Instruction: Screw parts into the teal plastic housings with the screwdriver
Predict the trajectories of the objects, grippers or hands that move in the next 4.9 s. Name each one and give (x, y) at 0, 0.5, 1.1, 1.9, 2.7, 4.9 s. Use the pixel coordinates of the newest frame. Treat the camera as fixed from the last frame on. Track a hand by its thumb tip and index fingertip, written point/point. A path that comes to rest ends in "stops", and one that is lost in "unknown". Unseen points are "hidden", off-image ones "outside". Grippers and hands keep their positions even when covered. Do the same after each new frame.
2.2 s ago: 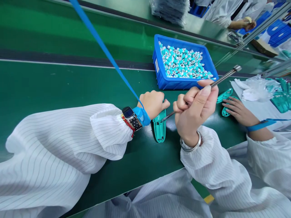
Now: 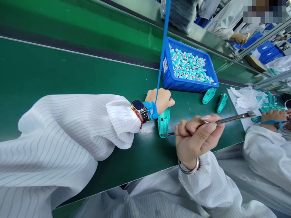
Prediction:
metal screwdriver: (211, 124) (193, 110) (174, 61) (215, 95) (213, 123) (213, 108)
teal plastic housing: (164, 120) (161, 118) (157, 120) (168, 120) (180, 134) (108, 124)
small teal and white part: hidden hidden hidden (201, 98) (198, 130) hidden
left hand: (171, 99)/(165, 101) (171, 97)/(163, 100) (174, 103)/(165, 106) (197, 115)/(180, 113) (198, 150)/(186, 143) (117, 106)/(114, 93)
right hand: (212, 124)/(203, 123) (194, 106)/(187, 108) (169, 63)/(170, 61) (208, 93)/(199, 97) (202, 129)/(199, 130) (209, 108)/(206, 102)

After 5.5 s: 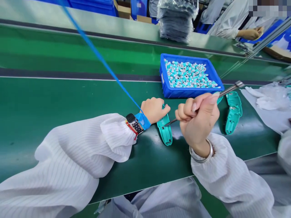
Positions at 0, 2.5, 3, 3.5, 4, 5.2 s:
metal screwdriver: (204, 104) hidden (224, 96) (222, 116) (220, 115) (241, 173)
teal plastic housing: (164, 126) hidden hidden (171, 139) (171, 138) (171, 137)

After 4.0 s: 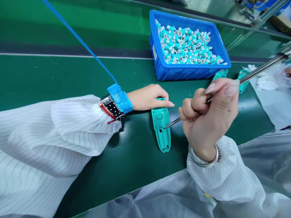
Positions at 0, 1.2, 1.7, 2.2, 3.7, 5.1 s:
metal screwdriver: (225, 91) (247, 169) (241, 172) (241, 156) (232, 159) (183, 47)
teal plastic housing: (161, 125) (162, 124) (162, 124) (163, 121) (162, 119) (151, 121)
left hand: (174, 106)/(164, 110) (174, 105)/(163, 108) (174, 105)/(162, 108) (175, 107)/(165, 107) (171, 107)/(165, 105) (168, 93)/(164, 103)
right hand: (232, 83)/(214, 97) (242, 166)/(223, 169) (250, 172)/(222, 170) (228, 154)/(207, 154) (227, 160)/(202, 156) (179, 38)/(179, 45)

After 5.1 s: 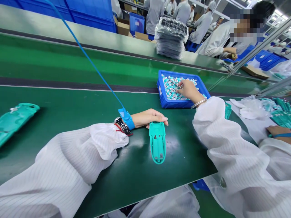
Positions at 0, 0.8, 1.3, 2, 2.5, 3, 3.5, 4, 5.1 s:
metal screwdriver: (180, 87) (191, 132) (192, 140) (193, 152) (203, 137) (212, 123) (204, 111) (186, 110) (194, 112)
teal plastic housing: (157, 140) (166, 151) (167, 153) (171, 163) (186, 148) (202, 133) (216, 119) stops
teal plastic housing: (14, 123) (14, 123) (14, 123) (14, 123) (14, 123) (70, 128) (158, 135) (160, 137) (160, 138)
small teal and white part: hidden (179, 143) (180, 149) hidden hidden hidden hidden hidden hidden
left hand: (170, 120)/(167, 127) (195, 175)/(175, 162) (183, 164)/(176, 154) (180, 167)/(176, 162) (97, 114)/(94, 110) (84, 110)/(83, 104) (167, 118)/(162, 120) (168, 118)/(165, 119) (169, 119)/(165, 119)
right hand: (177, 82)/(177, 85) (180, 149)/(183, 145) (182, 149)/(183, 149) (177, 156)/(181, 157) unknown

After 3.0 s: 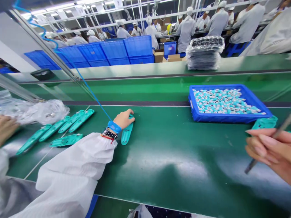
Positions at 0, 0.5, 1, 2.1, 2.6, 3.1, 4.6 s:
metal screwdriver: (271, 142) (245, 124) (222, 123) (232, 125) (231, 129) (250, 162) (225, 143)
teal plastic housing: (256, 155) (283, 138) stops
teal plastic housing: (127, 130) (191, 145) (193, 147) (194, 150) (194, 151) (194, 150) (195, 147)
left hand: (134, 119)/(133, 114) (202, 130)/(196, 131) (202, 130)/(200, 131) (204, 131)/(200, 131) (203, 130)/(199, 131) (204, 131)/(200, 131) (202, 127)/(199, 127)
right hand: (266, 143)/(251, 136) (254, 113)/(235, 134) (222, 113)/(212, 128) (234, 123)/(222, 130) (224, 131)/(213, 138) (248, 161)/(230, 164) (221, 142)/(213, 148)

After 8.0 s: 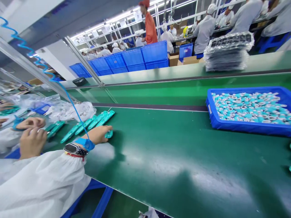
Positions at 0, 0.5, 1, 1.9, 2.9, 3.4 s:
metal screwdriver: hidden (252, 147) (248, 145) (244, 144) (263, 161) (271, 169)
teal plastic housing: (107, 134) (187, 155) (205, 162) (208, 171) (210, 170) (212, 160)
left hand: (109, 138)/(114, 132) (203, 147)/(201, 140) (222, 147)/(212, 143) (223, 148)/(215, 148) (221, 143)/(214, 144) (215, 134)/(209, 135)

